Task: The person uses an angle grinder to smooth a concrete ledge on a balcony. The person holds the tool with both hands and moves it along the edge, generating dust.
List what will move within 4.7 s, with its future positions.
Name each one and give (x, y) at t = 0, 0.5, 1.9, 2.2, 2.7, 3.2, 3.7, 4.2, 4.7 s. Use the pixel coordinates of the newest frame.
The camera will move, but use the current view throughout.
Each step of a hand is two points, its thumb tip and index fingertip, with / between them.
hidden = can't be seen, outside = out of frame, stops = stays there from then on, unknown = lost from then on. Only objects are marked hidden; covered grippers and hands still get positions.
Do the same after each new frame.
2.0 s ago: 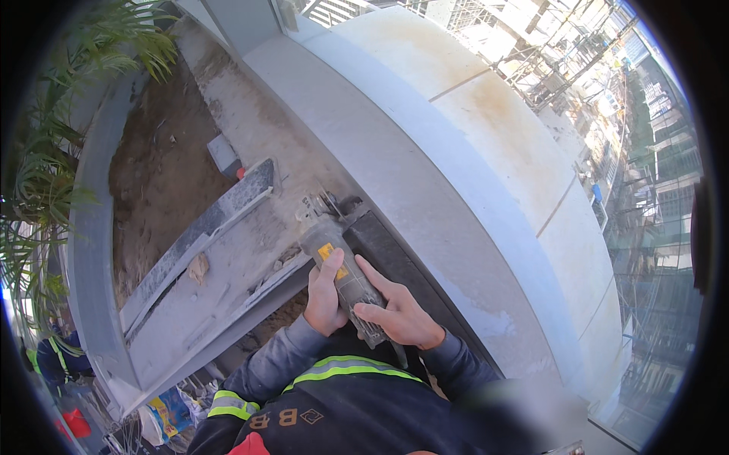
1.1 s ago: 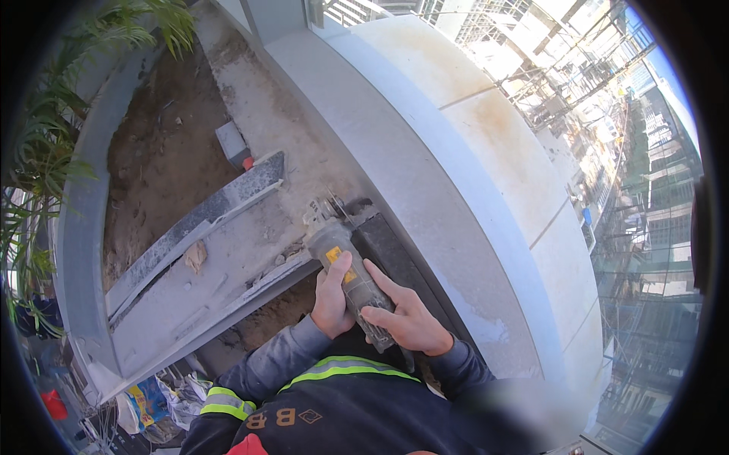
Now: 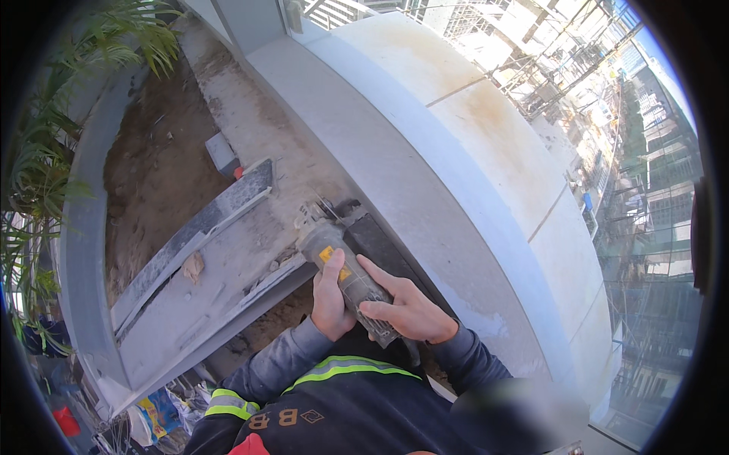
gray angle grinder with yellow label: (336, 265) (336, 261) (333, 261) (335, 260) (333, 261) (334, 262) (326, 268) (212, 317) (202, 348)
left hand: (335, 252)/(349, 251) (335, 248)/(351, 249) (327, 246)/(349, 251) (328, 246)/(350, 251) (328, 247)/(349, 252) (328, 248)/(348, 253) (317, 255)/(338, 253) (220, 335)/(225, 287) (194, 360)/(193, 328)
right hand: (365, 308)/(361, 262) (362, 305)/(360, 259) (357, 303)/(357, 257) (358, 304)/(357, 260) (356, 307)/(357, 261) (356, 308)/(358, 262) (346, 319)/(350, 260) (270, 378)/(256, 296) (235, 395)/(221, 356)

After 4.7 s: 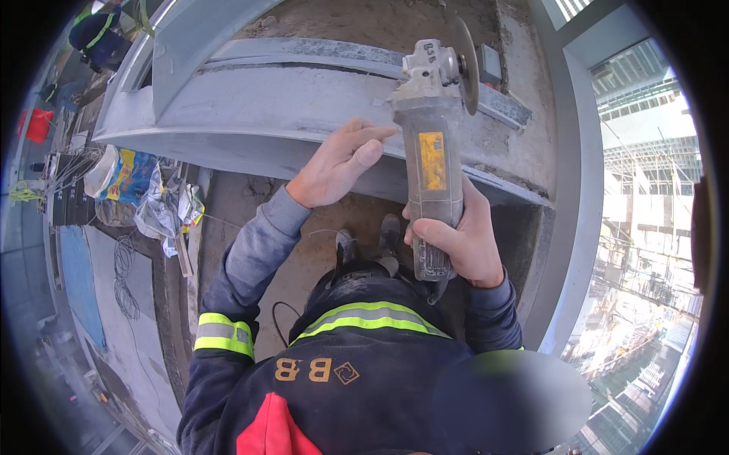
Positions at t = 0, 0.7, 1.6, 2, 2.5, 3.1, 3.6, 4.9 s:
gray angle grinder with yellow label: (433, 154) (495, 202) (485, 122) (500, 145) (484, 149) (483, 150) (481, 147) (477, 143)
left hand: (381, 151)/(383, 127) (314, 152)/(316, 117) (476, 102)/(484, 119) (519, 145)/(504, 155) (502, 160)/(491, 160) (501, 155)/(484, 159) (501, 151)/(475, 156) (493, 150)/(478, 154)
right hand: (416, 225)/(420, 178) (470, 257)/(468, 223) (439, 153)/(478, 132) (454, 117)/(481, 132) (439, 116)/(472, 140) (447, 121)/(476, 143) (442, 116)/(472, 138) (437, 113)/(467, 137)

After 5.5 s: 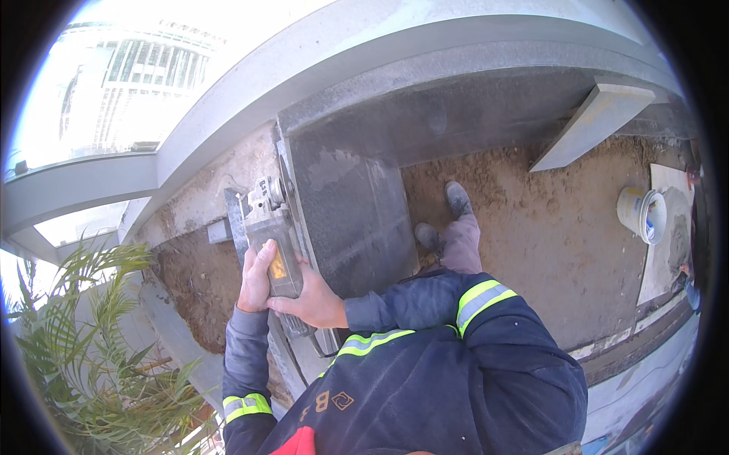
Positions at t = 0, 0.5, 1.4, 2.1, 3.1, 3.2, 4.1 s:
gray angle grinder with yellow label: (276, 250) (275, 245) (267, 236) (264, 233) stops
left hand: (270, 240)/(286, 239) (266, 229)/(285, 232) (257, 217)/(279, 223) (251, 213)/(275, 220) (247, 214)/(273, 219) stops
right hand: (272, 301)/(276, 260) (269, 295)/(272, 258) (260, 283)/(267, 243) (260, 286)/(263, 244) (258, 287)/(259, 245) stops

